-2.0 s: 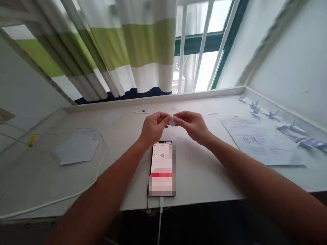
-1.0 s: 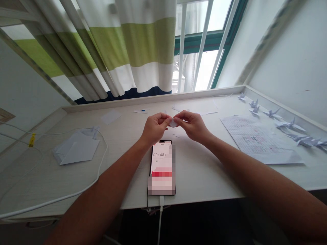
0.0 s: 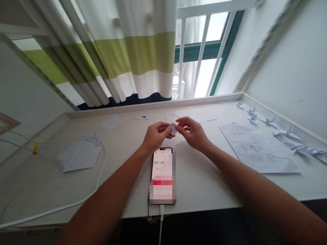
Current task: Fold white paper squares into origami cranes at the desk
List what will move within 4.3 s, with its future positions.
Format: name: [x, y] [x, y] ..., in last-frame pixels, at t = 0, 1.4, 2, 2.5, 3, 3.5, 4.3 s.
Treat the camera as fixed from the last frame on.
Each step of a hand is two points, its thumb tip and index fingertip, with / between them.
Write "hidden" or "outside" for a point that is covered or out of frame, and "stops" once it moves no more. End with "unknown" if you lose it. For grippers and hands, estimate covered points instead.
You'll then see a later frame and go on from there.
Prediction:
right hand: [174, 126]/[174, 124] [175, 127]/[173, 128] [175, 127]/[176, 127] [176, 127]/[177, 131] [173, 131]/[171, 127] [175, 131]/[170, 130] [176, 129]/[175, 129]

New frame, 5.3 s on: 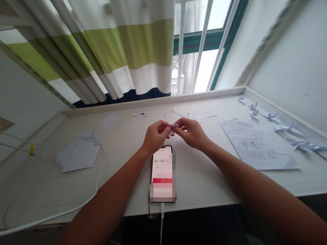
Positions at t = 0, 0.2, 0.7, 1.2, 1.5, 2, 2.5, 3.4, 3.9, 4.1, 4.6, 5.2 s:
small folded white origami paper: [173, 128] [174, 124] [172, 130] [170, 131] [170, 131] [170, 133] [170, 133] [170, 133] [170, 134] [170, 134] [169, 133] [169, 131]
left hand: [174, 126]/[171, 127] [176, 129]/[171, 118] [170, 134]/[173, 133] [167, 135]/[170, 133] [168, 135]/[169, 134] [168, 134]/[170, 134] [168, 134]/[169, 136] [167, 134]/[170, 131] [168, 135]/[171, 135] [168, 135]/[171, 136] [168, 134]/[169, 135] [173, 131]/[172, 129]
right hand: [172, 126]/[173, 129] [175, 124]/[178, 127] [175, 128]/[171, 128] [178, 135]/[171, 133] [175, 135]/[168, 134] [175, 135]/[169, 133] [175, 133]/[173, 134] [174, 133]/[172, 132] [175, 132]/[173, 134] [175, 132]/[173, 133] [171, 131]/[172, 133] [169, 127]/[170, 127]

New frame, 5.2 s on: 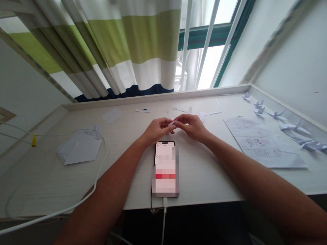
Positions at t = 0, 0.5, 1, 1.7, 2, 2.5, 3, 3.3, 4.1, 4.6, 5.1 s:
left hand: [177, 126]/[176, 124] [180, 125]/[174, 125] [180, 127]/[175, 125] [181, 125]/[174, 123] [181, 124]/[174, 122] [181, 124]/[172, 123] [181, 124]/[172, 123] [181, 124]/[173, 124] [183, 125]/[175, 122] [183, 125]/[173, 122] [180, 120]/[181, 124]
right hand: [172, 122]/[173, 123] [174, 121]/[174, 123] [174, 122]/[174, 124] [177, 117]/[176, 122] [178, 116]/[176, 120] [175, 121]/[176, 123] [175, 121]/[175, 123] [175, 121]/[174, 123] [178, 116]/[179, 120] [177, 120]/[176, 124] [177, 117]/[178, 119]

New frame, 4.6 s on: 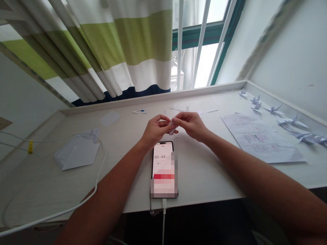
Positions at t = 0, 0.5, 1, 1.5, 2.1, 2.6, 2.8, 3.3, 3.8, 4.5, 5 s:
small folded white origami paper: [173, 126] [175, 124] [174, 120] [174, 120] [177, 119] [175, 120] [174, 121] [174, 118] [175, 118] [178, 120] [178, 119]
left hand: [179, 124]/[169, 122] [176, 119]/[177, 124] [179, 121]/[177, 125] [180, 124]/[176, 125] [177, 118]/[177, 128] [177, 120]/[179, 125] [180, 122]/[180, 127] [178, 119]/[176, 128] [182, 125]/[179, 129] [181, 122]/[178, 134] [176, 124]/[180, 120]
right hand: [173, 120]/[173, 124] [173, 116]/[175, 119] [173, 114]/[175, 119] [174, 113]/[176, 118] [177, 111]/[178, 115] [174, 114]/[176, 117] [174, 114]/[176, 119] [173, 116]/[173, 124] [174, 114]/[177, 122] [178, 111]/[178, 121] [178, 109]/[178, 120]

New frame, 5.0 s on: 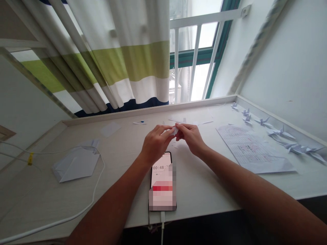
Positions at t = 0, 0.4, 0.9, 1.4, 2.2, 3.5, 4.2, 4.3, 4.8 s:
small folded white origami paper: [175, 131] [171, 126] [168, 130] [168, 129] [168, 132] stops
left hand: [174, 135]/[177, 132] [170, 128]/[170, 127] [171, 129]/[169, 128] [169, 129]/[168, 129] [169, 134]/[171, 132] [170, 128]/[174, 132] [173, 130]/[168, 131] [173, 131]/[169, 131] [175, 133]/[169, 131]
right hand: [175, 122]/[175, 132] [170, 129]/[172, 120] [169, 131]/[166, 128] [167, 134]/[170, 135] [170, 132]/[166, 130] [170, 133]/[170, 134] [169, 133]/[171, 133] [169, 133]/[171, 133] [171, 129]/[171, 134]

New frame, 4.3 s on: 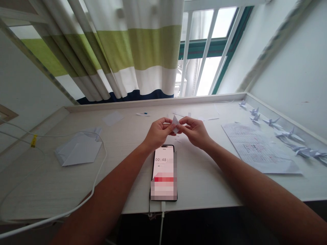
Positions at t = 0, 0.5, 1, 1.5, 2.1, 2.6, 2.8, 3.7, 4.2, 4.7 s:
left hand: [180, 123]/[175, 124] [182, 126]/[175, 124] [180, 124]/[176, 127] [179, 123]/[176, 126] [180, 125]/[177, 125] [181, 126]/[179, 126] [182, 128]/[180, 127] [178, 127]/[179, 121] stops
right hand: [175, 125]/[176, 126] [178, 121]/[177, 127] [177, 121]/[178, 129] [177, 121]/[178, 128] [176, 123]/[178, 127] [178, 124]/[179, 120] [180, 121]/[180, 121] [179, 124]/[178, 124] stops

